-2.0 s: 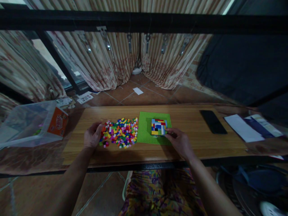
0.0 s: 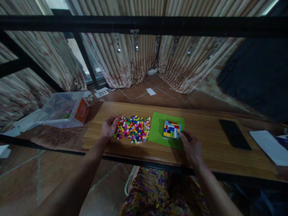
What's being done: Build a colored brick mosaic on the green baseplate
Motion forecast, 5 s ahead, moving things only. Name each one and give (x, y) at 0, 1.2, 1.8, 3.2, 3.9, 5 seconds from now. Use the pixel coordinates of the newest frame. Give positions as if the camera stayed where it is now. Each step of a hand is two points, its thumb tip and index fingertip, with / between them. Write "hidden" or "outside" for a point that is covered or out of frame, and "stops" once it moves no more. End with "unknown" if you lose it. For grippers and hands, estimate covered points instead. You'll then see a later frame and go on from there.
small pale brick: hidden hidden hidden (184, 138) (180, 134) hidden
right hand: (180, 133)/(181, 132) (148, 130)/(145, 132) (147, 131)/(143, 133) (184, 138)/(184, 137) (179, 135)/(180, 135) (166, 134)/(164, 129)

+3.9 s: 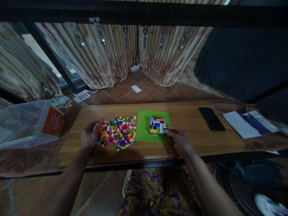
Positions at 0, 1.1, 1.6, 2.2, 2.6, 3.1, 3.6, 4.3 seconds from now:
green baseplate with brick mosaic: (154, 126) (154, 125) (160, 128) stops
left hand: (98, 124)/(100, 123) (98, 124)/(100, 124) (98, 124)/(100, 124) (98, 125)/(101, 124) (98, 125)/(101, 124) (98, 125)/(102, 123) (92, 124)/(96, 121) (89, 124)/(92, 121)
right hand: (165, 130)/(167, 129) (153, 131)/(150, 127) (173, 127)/(166, 127) (163, 122)/(158, 117) (131, 120)/(130, 112) (117, 128)/(116, 123) (108, 127)/(105, 126) (100, 133)/(100, 129)

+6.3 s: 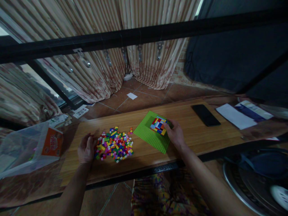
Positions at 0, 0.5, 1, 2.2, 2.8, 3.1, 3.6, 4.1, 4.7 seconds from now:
right hand: (164, 123)/(166, 120) (163, 123)/(165, 121) (163, 128)/(164, 122) (131, 137)/(126, 139) (120, 141)/(119, 140) (122, 139)/(119, 140) (127, 139)/(128, 142) (131, 137)/(131, 138) (137, 137)/(133, 137)

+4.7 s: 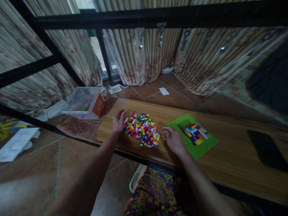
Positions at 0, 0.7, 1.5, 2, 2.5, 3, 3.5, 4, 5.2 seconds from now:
small red brick: hidden hidden hidden (160, 143) (161, 143) (162, 143) (163, 141) (162, 138) (163, 136)
right hand: (166, 131)/(161, 129) (160, 124)/(158, 125) (160, 132)/(156, 131) (162, 146)/(160, 140) (164, 144)/(163, 144) (162, 143)/(159, 143) (163, 140)/(162, 142) (165, 137)/(164, 139) (166, 137)/(164, 136)

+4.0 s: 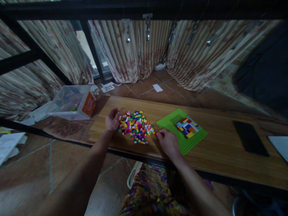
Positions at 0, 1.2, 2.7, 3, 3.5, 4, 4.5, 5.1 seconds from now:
small orange brick: hidden hidden (156, 133) (155, 133) (157, 137) (156, 139) (158, 133) hidden
right hand: (159, 133)/(158, 134) (159, 133)/(157, 132) (157, 134)/(155, 132) (156, 135)/(154, 134) (155, 138)/(152, 139) (154, 140)/(153, 139) (153, 134)/(155, 135) (146, 126)/(141, 123)

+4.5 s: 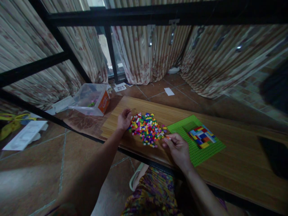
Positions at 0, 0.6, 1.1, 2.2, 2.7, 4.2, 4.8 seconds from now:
left hand: (131, 113)/(131, 111) (132, 113)/(131, 111) (131, 113)/(131, 111) (130, 112)/(131, 111) (131, 112)/(131, 110) (125, 108)/(128, 109) (127, 109)/(128, 109)
right hand: (164, 138)/(166, 139) (157, 129)/(152, 125) (148, 131)/(143, 130) (135, 133)/(136, 132) (139, 131)/(138, 132) (157, 130)/(153, 125) (159, 129)/(155, 126)

